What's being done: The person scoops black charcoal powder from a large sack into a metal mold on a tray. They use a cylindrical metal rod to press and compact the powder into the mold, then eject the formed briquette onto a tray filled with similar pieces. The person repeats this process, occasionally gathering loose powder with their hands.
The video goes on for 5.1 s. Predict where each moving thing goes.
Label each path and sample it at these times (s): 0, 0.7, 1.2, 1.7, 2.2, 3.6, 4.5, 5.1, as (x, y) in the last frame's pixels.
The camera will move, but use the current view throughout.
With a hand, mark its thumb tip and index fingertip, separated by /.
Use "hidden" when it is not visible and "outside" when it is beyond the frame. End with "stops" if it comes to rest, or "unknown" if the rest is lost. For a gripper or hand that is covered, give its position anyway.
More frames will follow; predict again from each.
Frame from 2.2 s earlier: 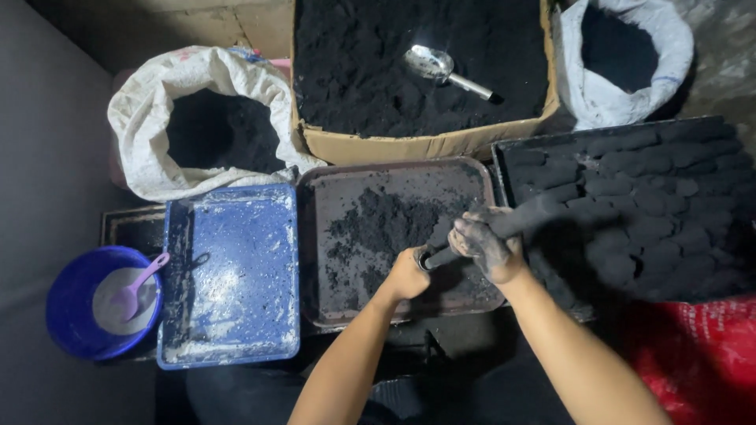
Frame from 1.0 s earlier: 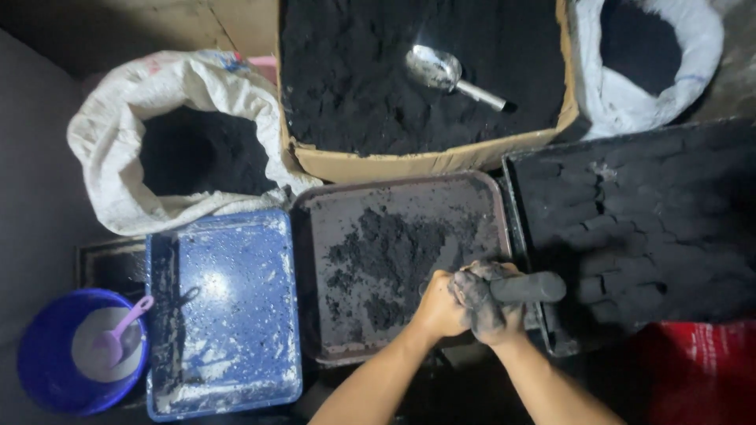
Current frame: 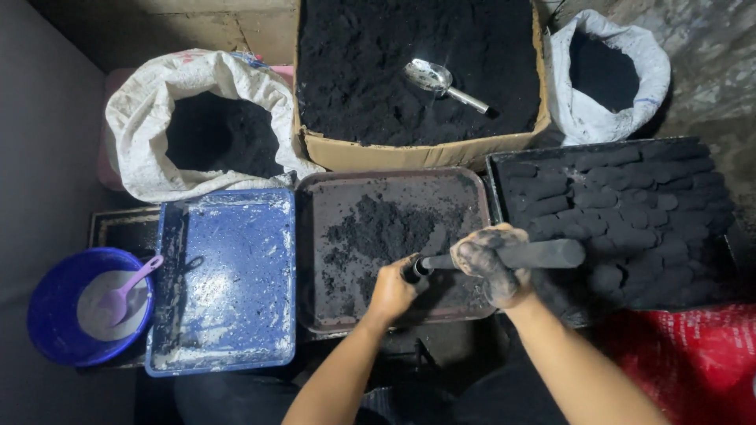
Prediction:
dark cylindrical tamping rod: (499, 257) (478, 248) (497, 269) (501, 295) (488, 258) (482, 257) (477, 286) (480, 253)
left hand: (432, 280)/(426, 261) (414, 282)/(425, 262) (479, 258)/(482, 246) (466, 250)/(471, 255) (432, 294)/(408, 258) (417, 276)/(424, 270) (458, 261)/(468, 247) (431, 279)/(412, 259)
right hand: (456, 247)/(470, 253) (441, 249)/(451, 254) (457, 253)/(469, 247) (468, 262)/(473, 256) (450, 247)/(463, 254) (443, 255)/(452, 256) (429, 271)/(451, 282) (448, 234)/(453, 249)

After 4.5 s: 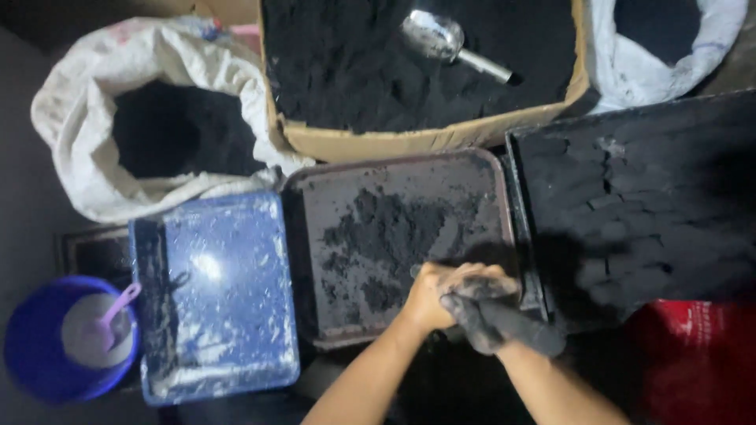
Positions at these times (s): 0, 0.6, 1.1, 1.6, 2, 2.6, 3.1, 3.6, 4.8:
dark cylindrical tamping rod: (502, 320) (509, 300) (507, 295) (508, 304) (505, 301) (499, 276) (492, 283) (505, 310) (509, 323)
left hand: (479, 294)/(490, 276) (445, 304)/(422, 281) (442, 302)/(440, 283) (451, 311)/(455, 287) (501, 299)/(495, 289) (476, 274)/(477, 273) (441, 298)/(428, 272) (443, 307)/(438, 292) (484, 287)/(492, 274)
right hand: (444, 301)/(470, 314) (467, 276)/(475, 294) (472, 299)/(481, 304) (452, 291)/(476, 308) (460, 281)/(467, 288) (482, 279)/(469, 272) (450, 265)/(462, 266) (466, 315)/(471, 324) (460, 291)/(472, 300)

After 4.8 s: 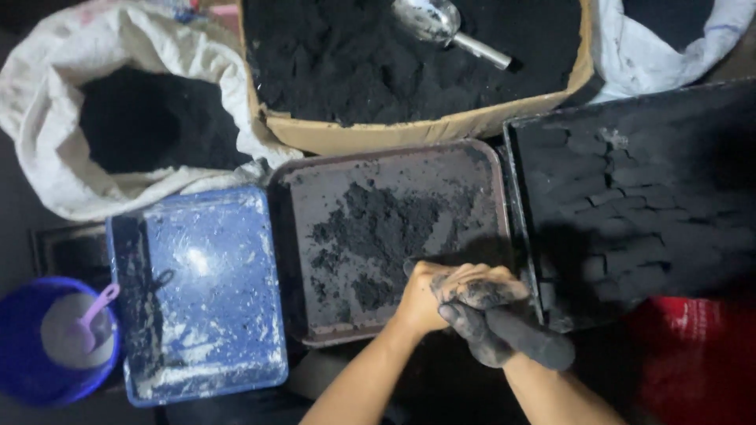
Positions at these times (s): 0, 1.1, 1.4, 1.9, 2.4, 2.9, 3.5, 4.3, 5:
dark cylindrical tamping rod: (508, 328) (512, 301) (501, 298) (511, 288) outside (517, 375) (516, 305) (523, 336) (521, 343)
left hand: (482, 292)/(492, 277) (445, 298)/(445, 286) (442, 289)/(439, 288) (445, 284)/(441, 285) (440, 290)/(431, 298) (432, 292)/(432, 295) (433, 287)/(432, 289) (436, 293)/(433, 292) (438, 295)/(436, 290)
right hand: (457, 293)/(470, 302) (470, 290)/(497, 292) (456, 287)/(474, 286) (473, 270)/(488, 276) (464, 379)/(486, 420) (483, 337)/(497, 367) (527, 311)/(502, 289) (474, 318)/(491, 325) (478, 302)/(495, 303)

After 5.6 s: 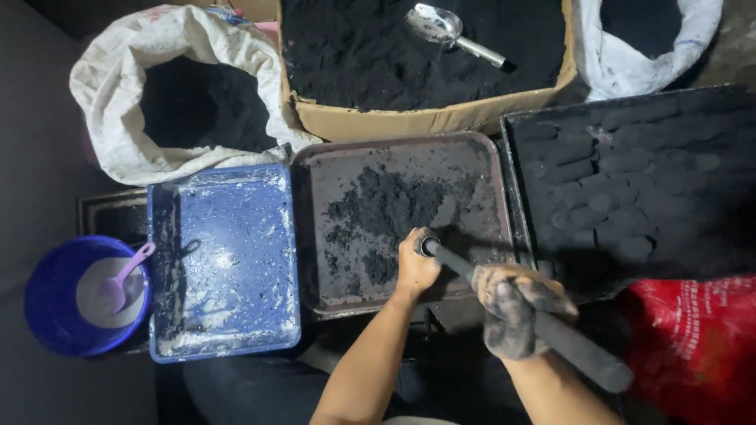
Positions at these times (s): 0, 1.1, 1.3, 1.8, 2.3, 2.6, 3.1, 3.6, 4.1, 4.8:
dark cylindrical tamping rod: (520, 309) (462, 296) (488, 267) (499, 228) (507, 212) (520, 242) (494, 237) (505, 253) (591, 288) (488, 293)
silver metal tube mold: (424, 246) (423, 247) (424, 245) (423, 246) (423, 243) (428, 249) (423, 247) (421, 246) (427, 250) (383, 247)
left hand: (434, 251)/(434, 251) (438, 252)/(434, 252) (441, 250)/(437, 250) (436, 254)/(435, 250) (434, 255)/(434, 248) (436, 255)/(436, 250) (436, 251)/(435, 247) (433, 250)/(430, 247) (435, 254)/(434, 250) (405, 247)/(402, 247)
right hand: (510, 278)/(522, 278) (437, 264)/(444, 280) (457, 250)/(466, 253) (474, 216)/(477, 215) (486, 194)/(497, 182) (496, 211)/(490, 225) (476, 216)/(466, 227) (466, 265)/(457, 270) (555, 336)/(536, 329) (471, 318)/(461, 299)

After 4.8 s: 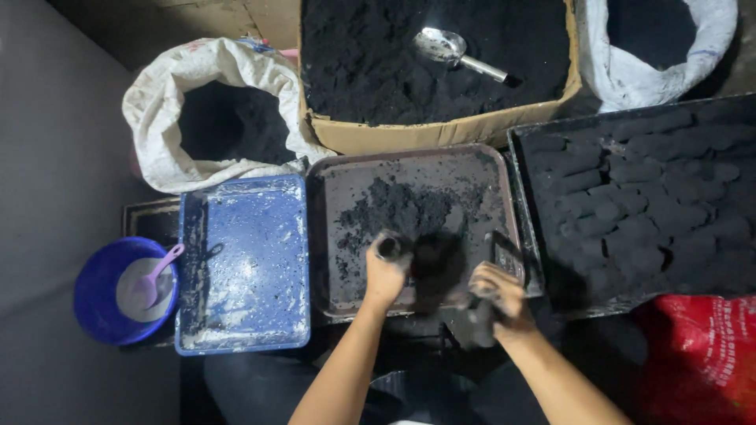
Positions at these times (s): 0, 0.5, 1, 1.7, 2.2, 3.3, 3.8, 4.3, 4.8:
dark cylindrical tamping rod: (487, 295) (465, 285) (484, 286) (486, 277) (457, 270) (533, 298) (525, 285) (524, 282) (518, 284)
silver metal tube mold: (389, 249) (368, 263) (362, 294) (378, 271) (389, 262) (474, 206) (484, 204) (480, 200) (482, 196)
left hand: (409, 250)/(406, 250) (346, 244)/(352, 243) (348, 253)/(359, 265) (363, 238)/(374, 254) (377, 233)/(385, 245) (466, 174)/(479, 187) (484, 179)/(493, 193) (486, 185)/(490, 198) (489, 187)/(495, 199)
right hand: (469, 318)/(462, 301) (455, 323)/(448, 291) (462, 306)/(462, 308) (480, 306)/(473, 304) (472, 320)/(464, 296) (554, 351)/(550, 334) (553, 337)/(543, 329) (549, 334)/(544, 322) (537, 334)/(535, 323)

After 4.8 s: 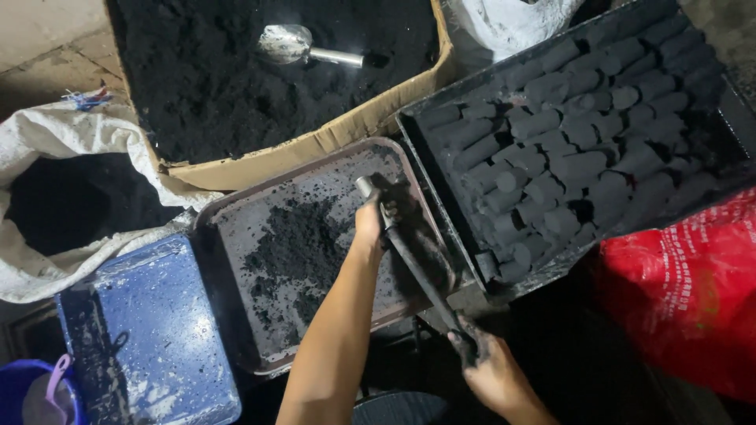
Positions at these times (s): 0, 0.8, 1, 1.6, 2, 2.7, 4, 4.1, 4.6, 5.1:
dark cylindrical tamping rod: (430, 289) (416, 280) (420, 279) (418, 283) (416, 272) (383, 317) (360, 261) (356, 258) (360, 268) (360, 268)
silver metal tube mold: (374, 201) (368, 202) (376, 199) (379, 209) (393, 223) (334, 261) (247, 286) (247, 283) stops
left hand: (379, 189)/(389, 199) (383, 194)/(384, 204) (386, 192)/(392, 200) (391, 202)/(394, 211) (409, 218)/(401, 228) (341, 251)/(349, 258) (286, 327)/(255, 311) (287, 326)/(258, 310) (297, 323)/(267, 305) (301, 323)/(268, 305)
right hand: (456, 344)/(458, 326) (434, 318)/(436, 302) (435, 317)/(440, 303) (433, 320)/(439, 305) (443, 314)/(435, 309) (399, 345)/(398, 319) (365, 308)/(373, 274) (365, 301)/(371, 274) (354, 187)/(369, 191) (347, 194)/(360, 189)

